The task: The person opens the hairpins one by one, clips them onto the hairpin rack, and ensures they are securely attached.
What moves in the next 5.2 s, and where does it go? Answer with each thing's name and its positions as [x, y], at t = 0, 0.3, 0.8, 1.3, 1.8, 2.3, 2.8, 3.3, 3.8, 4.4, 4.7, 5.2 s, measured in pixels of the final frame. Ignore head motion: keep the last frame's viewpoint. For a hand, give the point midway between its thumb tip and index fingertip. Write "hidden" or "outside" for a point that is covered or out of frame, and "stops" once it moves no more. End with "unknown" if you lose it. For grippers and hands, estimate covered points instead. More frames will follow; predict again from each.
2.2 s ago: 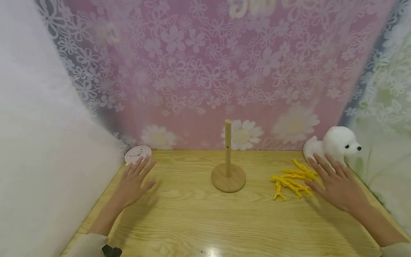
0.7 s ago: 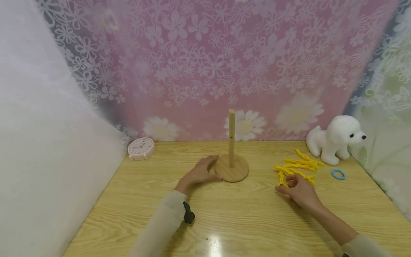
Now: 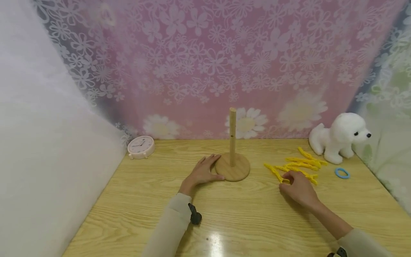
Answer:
yellow hairpin: [276, 173] [275, 173] [274, 173] [268, 162] [256, 161] [248, 160] [238, 161] [235, 163] stops
right hand: [284, 181] [283, 182] [286, 176] [278, 165] [268, 165] [259, 161] [249, 162] [248, 163] [249, 165] [245, 163] stops

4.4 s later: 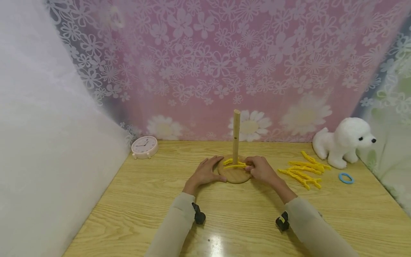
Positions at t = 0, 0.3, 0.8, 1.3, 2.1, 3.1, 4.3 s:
yellow hairpin: [302, 177] [302, 177] [302, 177] [302, 177] [302, 177] [298, 177] [293, 176]
right hand: [248, 165] [249, 165] [248, 165] [258, 165] [297, 173] [303, 183] [302, 178]

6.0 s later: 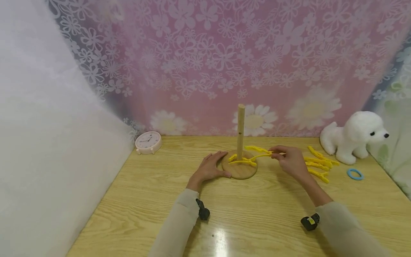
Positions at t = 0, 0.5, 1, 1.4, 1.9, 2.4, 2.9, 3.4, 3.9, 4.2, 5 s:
yellow hairpin: [263, 153] [253, 154] [244, 155] [242, 156] stops
right hand: [274, 152] [263, 152] [256, 152] [256, 153] [256, 154] [254, 156] [253, 158] [260, 160] [281, 166] [301, 167] [326, 173]

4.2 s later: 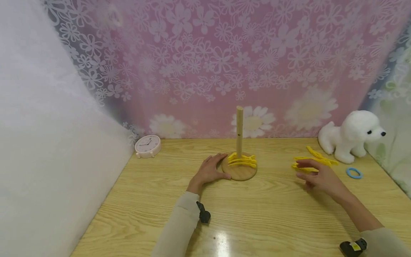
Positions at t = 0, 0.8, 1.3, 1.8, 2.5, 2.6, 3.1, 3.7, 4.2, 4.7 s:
yellow hairpin: [312, 172] [312, 172] [312, 170] [313, 172] [306, 167] [305, 164] [290, 156] [269, 151] [257, 150] [247, 151]
right hand: [300, 167] [325, 173] [328, 175] [329, 177] [318, 170] [317, 167] [302, 158] [282, 152] [268, 150] [261, 150]

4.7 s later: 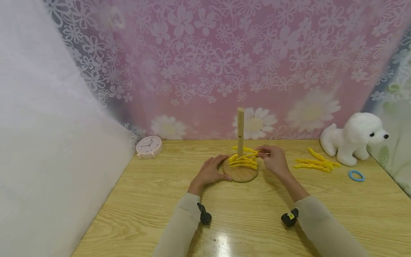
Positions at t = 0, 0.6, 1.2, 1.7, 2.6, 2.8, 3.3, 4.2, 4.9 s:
right hand: [262, 151] [257, 152] [255, 155] [253, 155] [273, 159] [281, 160] [309, 163] [324, 169] [335, 161]

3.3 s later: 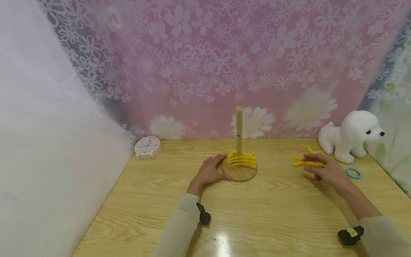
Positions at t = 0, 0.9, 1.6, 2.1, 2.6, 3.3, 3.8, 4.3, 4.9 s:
yellow hairpin: [313, 161] [313, 161] [314, 160] [314, 160] [312, 160] [315, 166] [314, 166] [315, 165] [305, 154]
right hand: [307, 161] [322, 167] [332, 159] [329, 159] [326, 159] [325, 163] [326, 167] [328, 165] [315, 153]

